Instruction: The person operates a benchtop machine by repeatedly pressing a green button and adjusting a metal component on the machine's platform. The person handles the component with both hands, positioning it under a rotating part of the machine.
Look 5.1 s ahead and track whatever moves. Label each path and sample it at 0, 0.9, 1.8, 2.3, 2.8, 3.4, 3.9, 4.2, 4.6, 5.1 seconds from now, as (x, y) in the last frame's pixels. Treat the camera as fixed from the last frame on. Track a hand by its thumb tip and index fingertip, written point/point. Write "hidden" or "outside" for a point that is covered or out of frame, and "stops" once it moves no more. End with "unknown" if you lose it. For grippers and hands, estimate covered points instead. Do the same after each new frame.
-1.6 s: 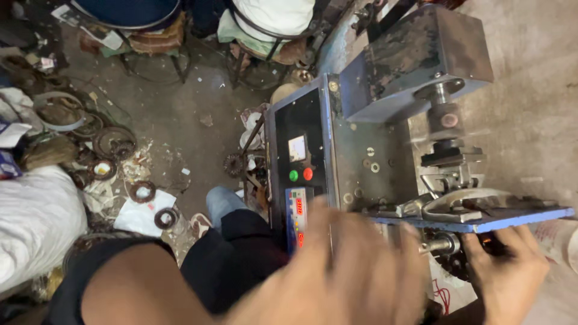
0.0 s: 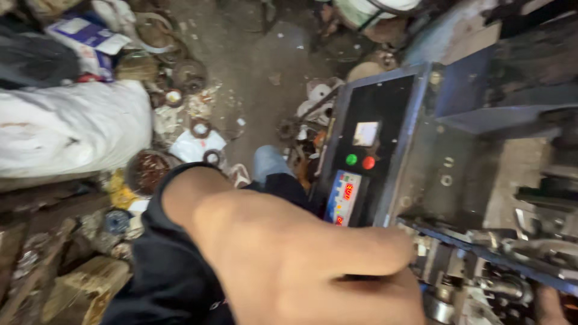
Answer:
slotted motor stator with copper windings on a steel shaft: (533, 296) (532, 298) (569, 299) outside (573, 301) (563, 297) (544, 281) (536, 281) (510, 292) (510, 289)
perforated metal winding arm with counterweight: (543, 162) (543, 162) (543, 162) (543, 162) (474, 164) outside stops
left hand: (339, 238)/(354, 245) (393, 222)/(446, 228) (445, 207)/(457, 207) (563, 148)/(573, 146) outside (492, 180)/(478, 187) (482, 291)/(510, 254) (494, 295)/(504, 249) (471, 304)/(513, 279) (470, 301)/(514, 274)
right hand: (530, 263)/(550, 251) (523, 276)/(545, 271) (553, 276)/(575, 265) (555, 280)/outside (554, 279)/outside (551, 278)/(576, 271) (556, 274)/outside (546, 283)/(577, 276) (507, 291)/(559, 311) (507, 284)/(522, 284)

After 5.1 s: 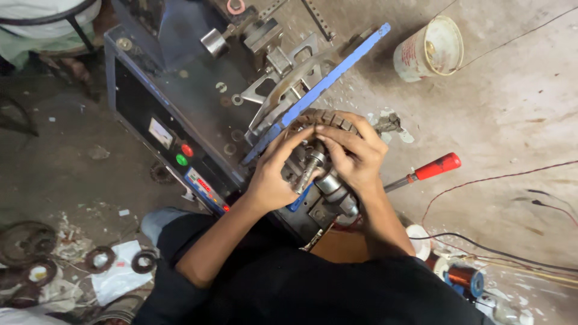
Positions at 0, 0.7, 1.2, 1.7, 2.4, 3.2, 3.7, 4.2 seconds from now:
slotted motor stator with copper windings on a steel shaft: (323, 137) (340, 127) (335, 125) (335, 128) (337, 131) (305, 133) (312, 127) (311, 140)
left hand: (318, 173)/(310, 128) (307, 120)/(322, 110) (313, 114)/(323, 104) (311, 112)/(318, 103) (301, 119)/(314, 105) (179, 205)/(173, 184) (174, 205)/(169, 183) outside/(75, 306)
right hand: (322, 135)/(323, 126) (335, 123)/(340, 112) (324, 121)/(323, 108) (311, 124)/(308, 111) (310, 117)/(307, 105) (300, 116)/(294, 99) (308, 111)/(302, 90) (301, 116)/(300, 91)

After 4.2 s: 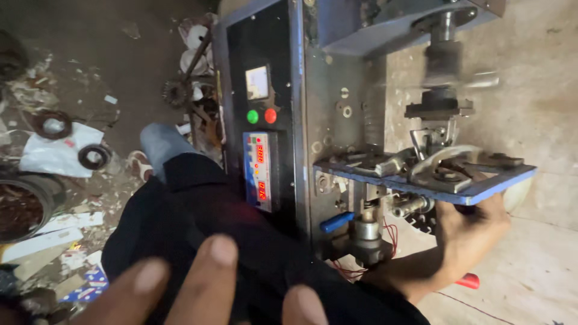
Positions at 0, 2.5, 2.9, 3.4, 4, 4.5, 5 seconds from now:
slotted motor stator with copper windings on a steel shaft: (435, 209) (436, 215) (447, 208) (438, 204) (430, 201) (429, 201) (433, 195)
right hand: (441, 186)/(460, 170) (434, 195)/(452, 177) (439, 191)/(454, 172) (438, 186)/(456, 167) (447, 191)/(460, 171) (435, 187)/(451, 169) (435, 181)/(458, 164)

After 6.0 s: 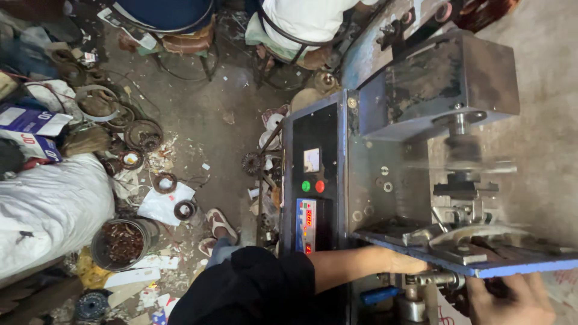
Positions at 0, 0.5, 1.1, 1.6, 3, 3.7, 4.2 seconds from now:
slotted motor stator with copper windings on a steel shaft: (471, 289) (465, 279) (460, 289) (467, 293) stops
left hand: (443, 266)/(457, 260) (438, 235)/(452, 239) (447, 254)/(462, 258) (444, 252)/(461, 255) (434, 250)/(452, 247) (434, 254)/(450, 249) (439, 251)/(454, 253)
right hand: (470, 265)/(482, 251) (470, 260)/(485, 247) (459, 269)/(470, 257) (465, 269)/(474, 257) stops

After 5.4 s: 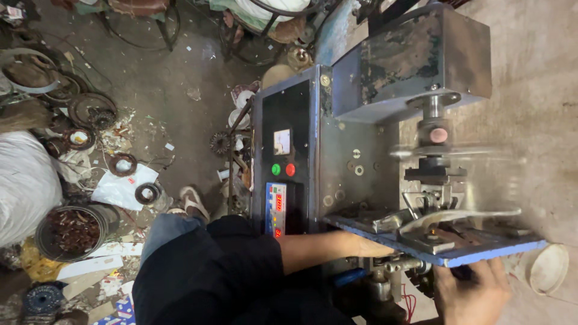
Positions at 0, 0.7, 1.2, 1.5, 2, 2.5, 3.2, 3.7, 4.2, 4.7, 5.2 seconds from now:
slotted motor stator with copper windings on a steel shaft: (437, 271) (443, 248) (464, 253) (462, 253) (467, 265) (463, 266) (449, 253) (444, 281) (431, 284) (424, 275) (425, 274)
perforated metal winding arm with counterweight: (443, 151) (443, 151) (443, 151) (412, 146) (434, 150) (413, 151) stops
left hand: (407, 246)/(416, 243) (405, 279)/(413, 277) (371, 175)/(372, 173) (403, 136)/(402, 136) (407, 185)/(419, 132) (377, 242)/(384, 238) (401, 261)/(409, 227) (422, 299)/(440, 259) (407, 297)/(424, 260) (400, 292)/(414, 260) (402, 290)/(417, 251)
right hand: (438, 257)/(452, 236) (443, 239)/(456, 226) (447, 246)/(461, 233) (448, 242)/(462, 230) (452, 252)/(466, 239) (452, 252)/(466, 238) (456, 245)/(470, 235) (447, 274)/(470, 271) (425, 277)/(469, 285) (417, 269)/(465, 277) (422, 264)/(443, 266)

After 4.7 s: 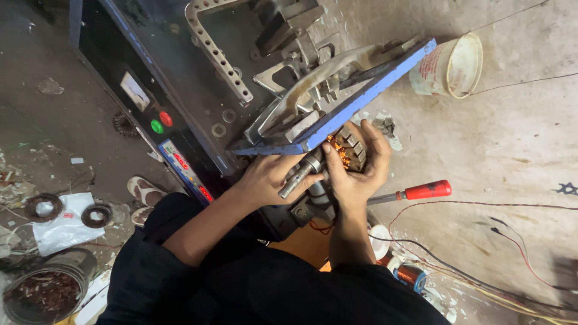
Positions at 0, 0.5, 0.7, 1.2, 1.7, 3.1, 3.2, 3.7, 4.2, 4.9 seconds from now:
slotted motor stator with copper windings on a steel shaft: (332, 149) (328, 149) (326, 150) (347, 137) (346, 132) (343, 135) (339, 136) (322, 132) (341, 129) (328, 118)
left hand: (319, 179)/(313, 142) (318, 177)/(306, 132) (317, 180)/(303, 130) (302, 117)/(319, 104) (318, 112)/(330, 100) (301, 137)/(321, 126) (287, 170)/(301, 158) (165, 166)/(147, 136) (163, 158)/(162, 128) (278, 157)/(290, 136)
right hand: (326, 146)/(370, 123) (322, 140)/(336, 130) (320, 141)/(329, 134) (350, 129)/(358, 117) (341, 129)/(349, 115) (331, 123)/(331, 102) (332, 121)/(332, 101) (312, 116)/(316, 96) (332, 118)/(336, 100) (314, 103)/(325, 88)

